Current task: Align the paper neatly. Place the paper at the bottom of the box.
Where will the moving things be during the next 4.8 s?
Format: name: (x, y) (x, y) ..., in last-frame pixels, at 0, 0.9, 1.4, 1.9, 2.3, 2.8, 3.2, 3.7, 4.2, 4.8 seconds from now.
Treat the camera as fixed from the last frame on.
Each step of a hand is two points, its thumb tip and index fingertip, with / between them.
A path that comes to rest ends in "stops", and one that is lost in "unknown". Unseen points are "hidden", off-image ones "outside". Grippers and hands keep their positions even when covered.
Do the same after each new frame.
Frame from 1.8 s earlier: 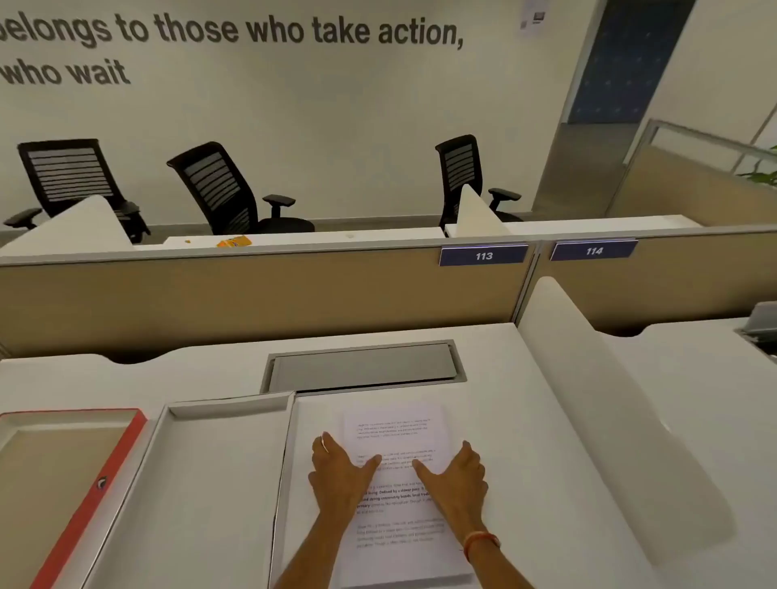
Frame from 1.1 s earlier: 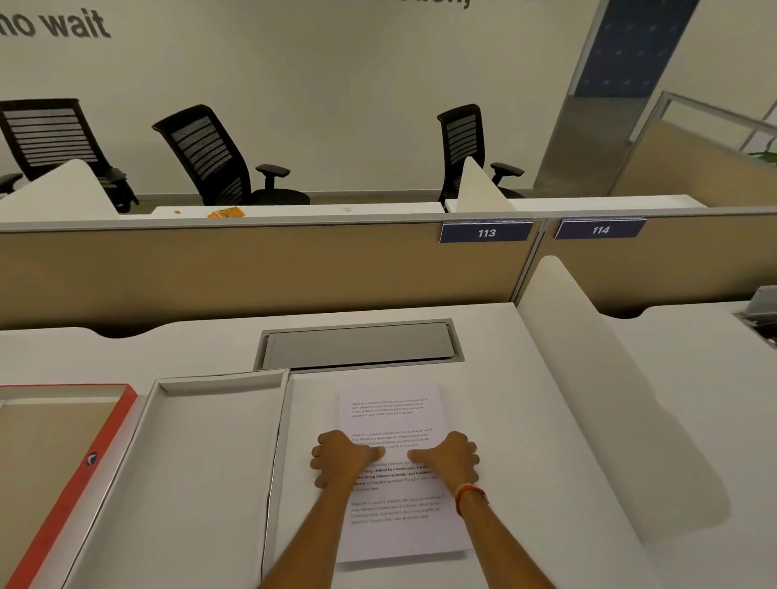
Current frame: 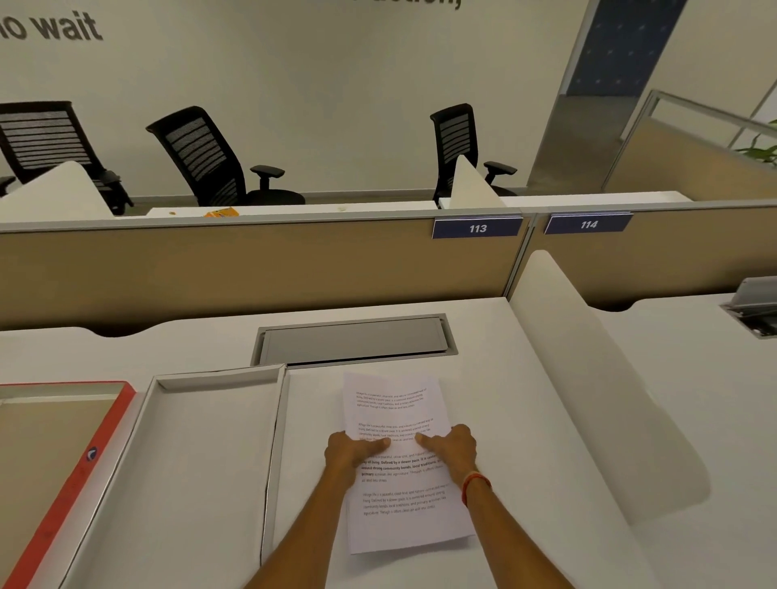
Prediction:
stack of printed white paper: (402, 457) (425, 391) (420, 399) (414, 391) (397, 392) (339, 406) (258, 424) (184, 456) (177, 464) (183, 466)
left hand: (393, 447)/(373, 443) (403, 394)/(379, 368) (400, 401)/(376, 370) (387, 393)/(372, 375) (368, 372)/(347, 360) (316, 381)/(303, 366) (237, 400)/(229, 384) (169, 433)/(166, 416) (163, 447)/(157, 431) (168, 451)/(162, 435)
right hand: (415, 438)/(435, 440) (445, 402)/(461, 372) (442, 409)/(454, 379) (441, 390)/(453, 375) (424, 374)/(435, 361) (368, 385)/(382, 379) (293, 405)/(305, 398) (230, 436)/(238, 424) (224, 454)/(226, 439) (230, 452)/(232, 442)

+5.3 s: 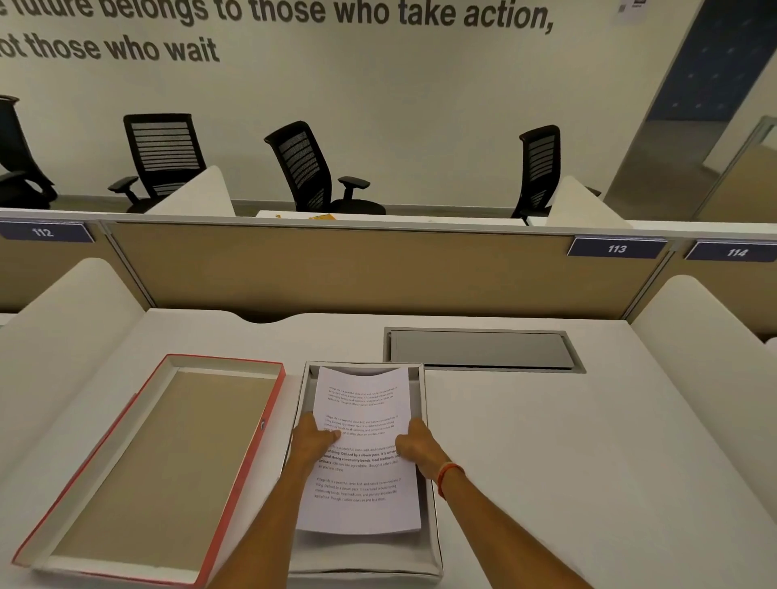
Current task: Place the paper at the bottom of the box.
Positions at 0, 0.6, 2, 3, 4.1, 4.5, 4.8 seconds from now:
left hand: (341, 433)/(329, 421) (330, 435)/(328, 425) (326, 438)/(316, 431) (359, 442)/(354, 444) (356, 503)/(349, 508) (362, 518)/(353, 512) (365, 526)/(355, 513)
right hand: (392, 440)/(395, 431) (401, 446)/(398, 434) (409, 455)/(412, 439) (400, 398)/(398, 396) (376, 390)/(371, 376) (370, 393)/(367, 380) (371, 392)/(368, 382)

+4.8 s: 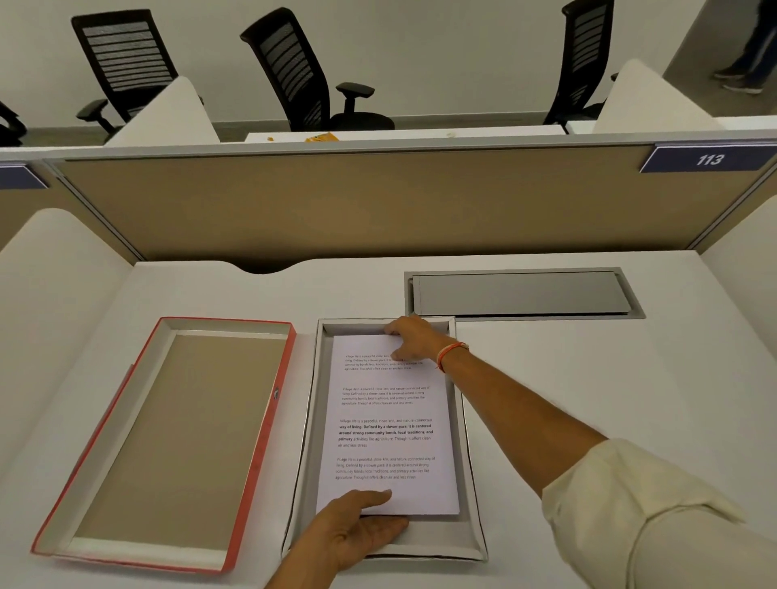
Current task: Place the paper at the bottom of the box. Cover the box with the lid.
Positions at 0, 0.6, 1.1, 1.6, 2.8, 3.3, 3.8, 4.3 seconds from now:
red box lid with white and gold top: (181, 431) (181, 431) (181, 431) (181, 431) (181, 431) (181, 434) (187, 429) (225, 417)
left hand: (399, 513)/(387, 494) (400, 520)/(388, 497) (397, 524)/(386, 500) (362, 512)/(357, 495) (80, 494)/(77, 467) (71, 457)/(63, 462) (127, 411)/(83, 380) (174, 384)/(151, 363)
right hand: (395, 354)/(391, 341) (396, 354)/(390, 342) (397, 353)/(389, 339) (390, 345)/(384, 332) (224, 500)/(264, 446) (253, 505)/(262, 462) (196, 402)/(217, 402) (190, 366)/(203, 356)

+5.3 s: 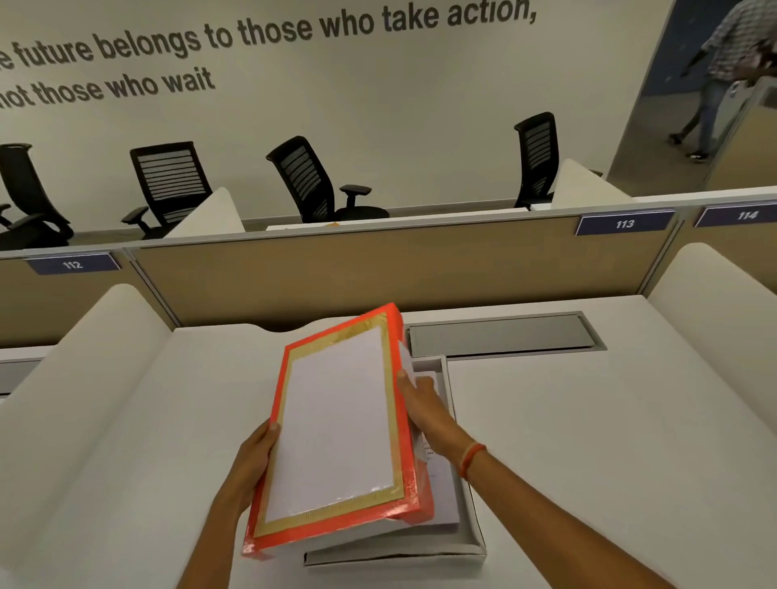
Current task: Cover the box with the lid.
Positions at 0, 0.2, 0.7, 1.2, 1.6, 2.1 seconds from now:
red box lid with white and gold top: (336, 432) (363, 436) (389, 449) stops
left hand: (275, 422)/(283, 420) (302, 425)/(301, 418) (325, 435)/(317, 425) (347, 438)/(329, 415) (377, 450)/(348, 413) (375, 456)/(344, 417)
right hand: (397, 369)/(395, 386) (428, 388)/(437, 386) (452, 416)/(457, 411) (440, 431)/(464, 410) (413, 447)/(441, 408) (412, 449)/(442, 411)

